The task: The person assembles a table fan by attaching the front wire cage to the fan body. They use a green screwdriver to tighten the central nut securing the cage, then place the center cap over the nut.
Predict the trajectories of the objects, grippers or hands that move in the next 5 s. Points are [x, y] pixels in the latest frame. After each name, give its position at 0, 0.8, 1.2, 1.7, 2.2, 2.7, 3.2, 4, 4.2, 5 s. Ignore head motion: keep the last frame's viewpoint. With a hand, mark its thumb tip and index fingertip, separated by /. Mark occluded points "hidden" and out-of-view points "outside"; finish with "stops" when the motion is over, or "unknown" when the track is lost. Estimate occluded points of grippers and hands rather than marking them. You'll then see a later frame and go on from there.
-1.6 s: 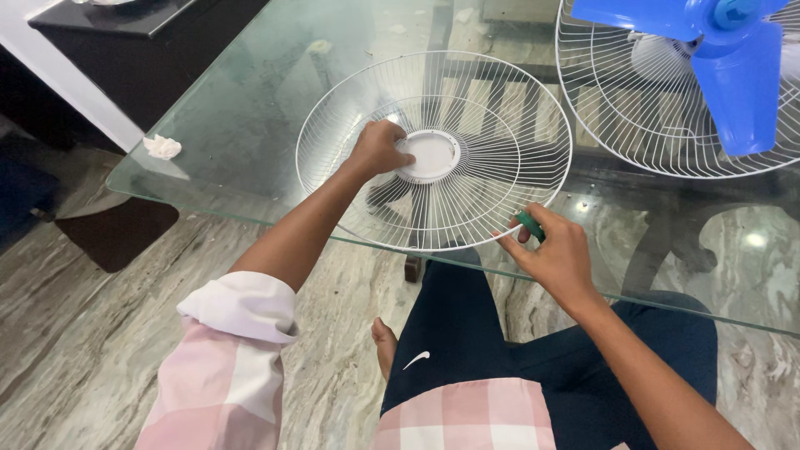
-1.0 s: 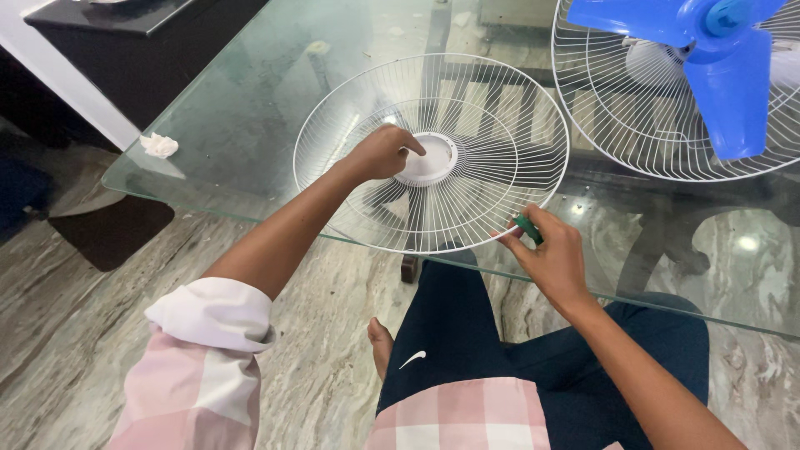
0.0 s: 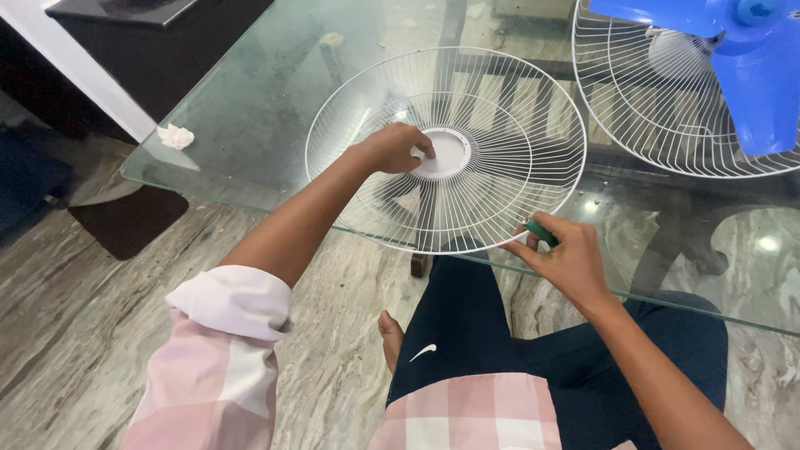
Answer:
green screwdriver: [544, 234] [534, 241] [534, 243] [530, 246] [560, 233] [563, 222] [564, 220] [589, 203] [601, 185] [475, 161]
white round center cap: [441, 154] [442, 152] [443, 152] [441, 152] [439, 154] [436, 156] [438, 155] [440, 153] [440, 153] [426, 140]
left hand: [414, 162]/[431, 158] [422, 163]/[431, 161] [421, 156]/[431, 161] [406, 156]/[431, 161] [407, 144]/[437, 147] [423, 155]/[443, 150] [429, 155]/[442, 148] [422, 150]/[443, 149] [414, 140]/[440, 141] [385, 122]/[389, 103]
right hand: [505, 242]/[521, 235] [503, 246]/[510, 233] [501, 251]/[510, 236] [495, 252]/[500, 231] [540, 236]/[537, 201] [539, 221]/[550, 193] [553, 216]/[557, 200] [554, 201]/[584, 173] [568, 178]/[585, 161] [459, 187]/[468, 148]

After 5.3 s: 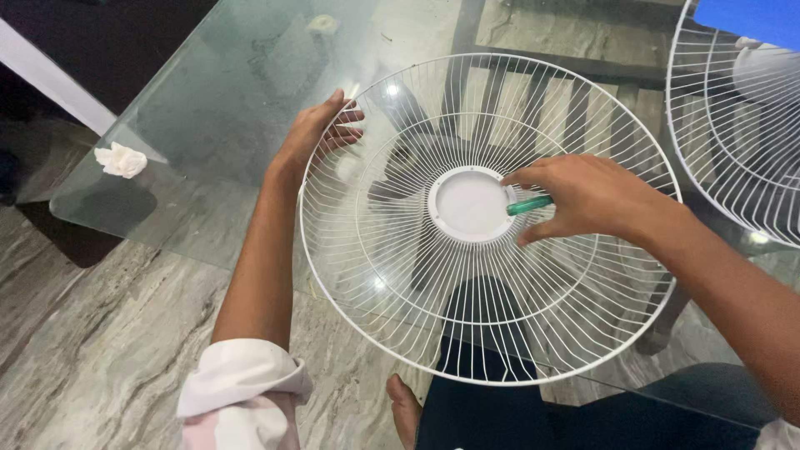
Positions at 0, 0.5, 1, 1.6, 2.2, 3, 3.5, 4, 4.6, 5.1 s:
white wire front fan cage: [481, 211] [481, 225] [485, 227] [472, 224] [470, 217] [471, 221] [459, 231] [459, 236] [472, 208] [467, 219]
green screwdriver: [531, 205] [547, 213] [645, 162] [672, 171] [655, 171] [669, 158] [668, 156] [673, 143] [694, 140] [673, 154]
left hand: [341, 94]/[350, 100] [334, 119]/[354, 114] [341, 127]/[349, 119] [326, 123]/[338, 117] [315, 128]/[329, 119] [310, 130]/[326, 124] [306, 122]/[324, 121] [305, 119]/[323, 118] [314, 137]/[338, 122] [316, 133]/[327, 121]
right hand: [520, 254]/[508, 188] [526, 254]/[510, 194] [609, 158]/[620, 135] [638, 164]/[672, 177] [638, 173]/[645, 147] [638, 155]/[643, 136] [628, 161]/[627, 147] [627, 152]/[633, 146] [654, 153]/[652, 163] [639, 159]/[648, 157]

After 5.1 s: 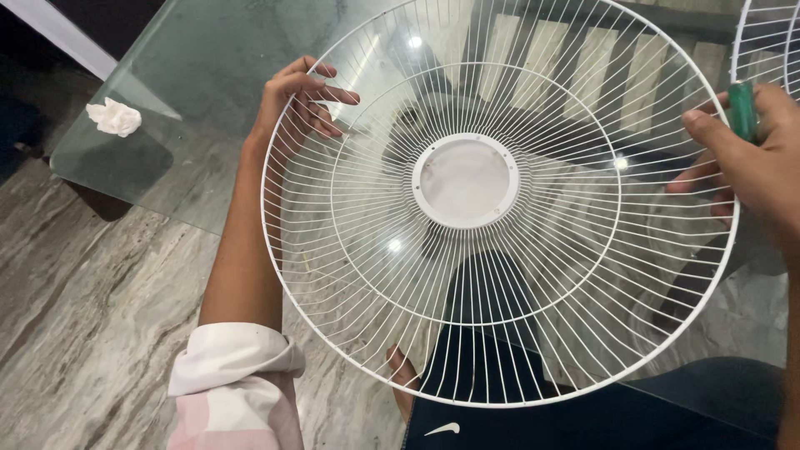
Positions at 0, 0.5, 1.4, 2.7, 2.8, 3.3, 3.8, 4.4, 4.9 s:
white wire front fan cage: [482, 186] [486, 170] [480, 182] [488, 191] [487, 188] [485, 187] [484, 186] [484, 190] [483, 195]
green screwdriver: [744, 112] [759, 107] [736, 118] [744, 112] [737, 113] [727, 124] [709, 134] [718, 135] [719, 140]
left hand: [314, 82]/[328, 68] [306, 70]/[333, 69] [313, 98]/[317, 80] [323, 88]/[335, 75] [322, 92]/[335, 81] [321, 79]/[333, 80] [324, 77]/[335, 79] [326, 77]/[338, 81] [330, 78]/[341, 81]
right hand: [698, 118]/[709, 116] [725, 110]/[706, 102] [697, 138]/[706, 151] [705, 118]/[682, 125] [703, 120]/[681, 125] [695, 128]/[685, 128] [681, 142]/[693, 142] [687, 145]/[696, 149] [692, 162]/[698, 161]

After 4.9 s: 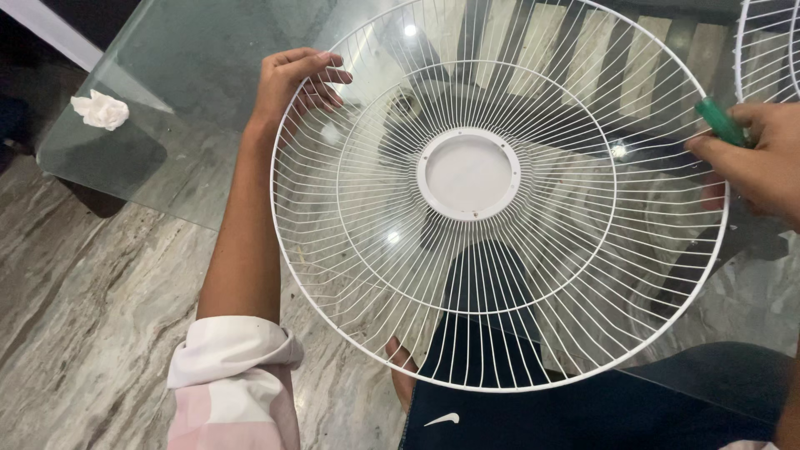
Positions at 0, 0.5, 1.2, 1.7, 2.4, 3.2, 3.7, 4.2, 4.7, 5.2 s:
white wire front fan cage: [484, 181] [485, 180] [482, 173] [465, 156] [476, 158] [486, 162] [473, 164] [484, 163] stops
green screwdriver: [724, 125] [725, 125] [733, 125] [799, 197] [773, 169] [501, 188] stops
white round center cap: [469, 174] [469, 174] [469, 174] [469, 174] [469, 174] [469, 174] [469, 174] [476, 160] stops
left hand: [326, 58]/[338, 63] [324, 53]/[342, 58] [320, 62]/[337, 48] [300, 35]/[326, 24] [300, 52]/[312, 18] [320, 52]/[322, 27] [425, 122]/[439, 113] [450, 181]/[469, 164] stops
right hand: [696, 147]/[702, 147] [697, 146]/[703, 148] [699, 149]/[708, 162] [752, 220]/[776, 205] [725, 183]/[731, 163] [509, 204]/[489, 188] [505, 200]/[483, 184] [500, 203]/[484, 188] stops

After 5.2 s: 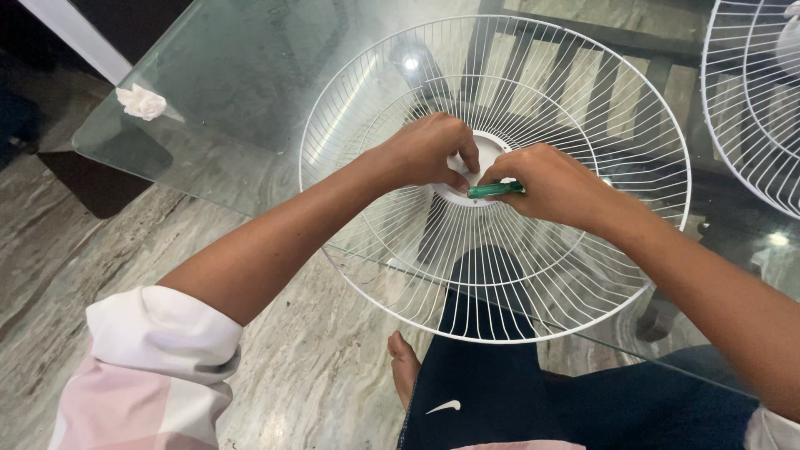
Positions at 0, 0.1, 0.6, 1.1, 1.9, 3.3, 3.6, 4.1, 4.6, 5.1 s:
green screwdriver: [499, 189] [498, 189] [492, 197] [477, 216] [470, 226] [481, 190] [497, 172] [491, 179] [490, 186] [480, 191]
right hand: [497, 207]/[485, 194] [495, 208]/[483, 195] [490, 210]/[474, 201] [494, 206]/[478, 205] [485, 202]/[450, 190] [472, 208]/[469, 199] [483, 197]/[476, 184] [481, 206]/[474, 193] [482, 208]/[473, 195] [496, 203]/[472, 191]

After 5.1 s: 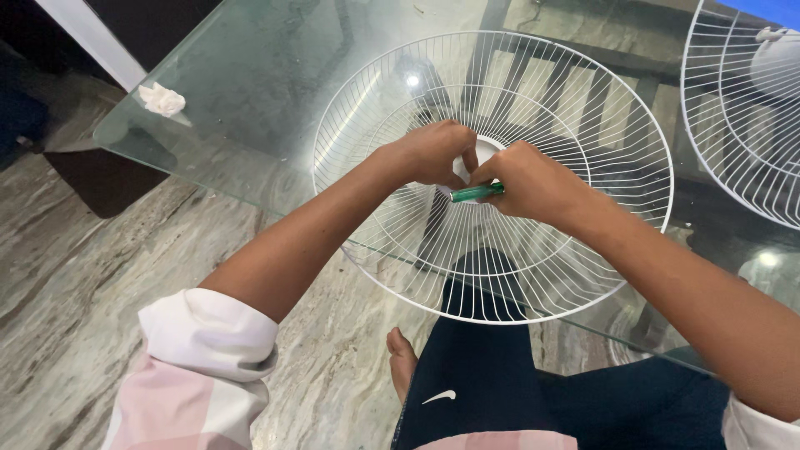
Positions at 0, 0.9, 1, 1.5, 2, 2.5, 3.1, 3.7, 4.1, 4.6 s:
white wire front fan cage: [485, 174] [486, 157] stops
green screwdriver: [480, 193] [485, 177] [484, 178] [492, 179] [487, 176] [504, 161] [497, 173] [524, 126] [530, 137] [526, 140]
left hand: [455, 192]/[472, 175] [455, 175]/[474, 163] [457, 174]/[470, 164] [455, 186]/[461, 177] [451, 185]/[458, 173] [455, 184]/[461, 175] [454, 185]/[460, 176] [456, 185]/[461, 176] [479, 189]/[475, 177] [473, 189]/[468, 180]
right hand: [496, 203]/[472, 192] [482, 192]/[480, 177] [485, 190]/[479, 178] [485, 193]/[489, 180] [480, 189]/[486, 178] [487, 178]/[486, 170] [485, 193]/[486, 179] [498, 133]/[496, 145] [508, 131]/[517, 142] [501, 141]/[513, 147]

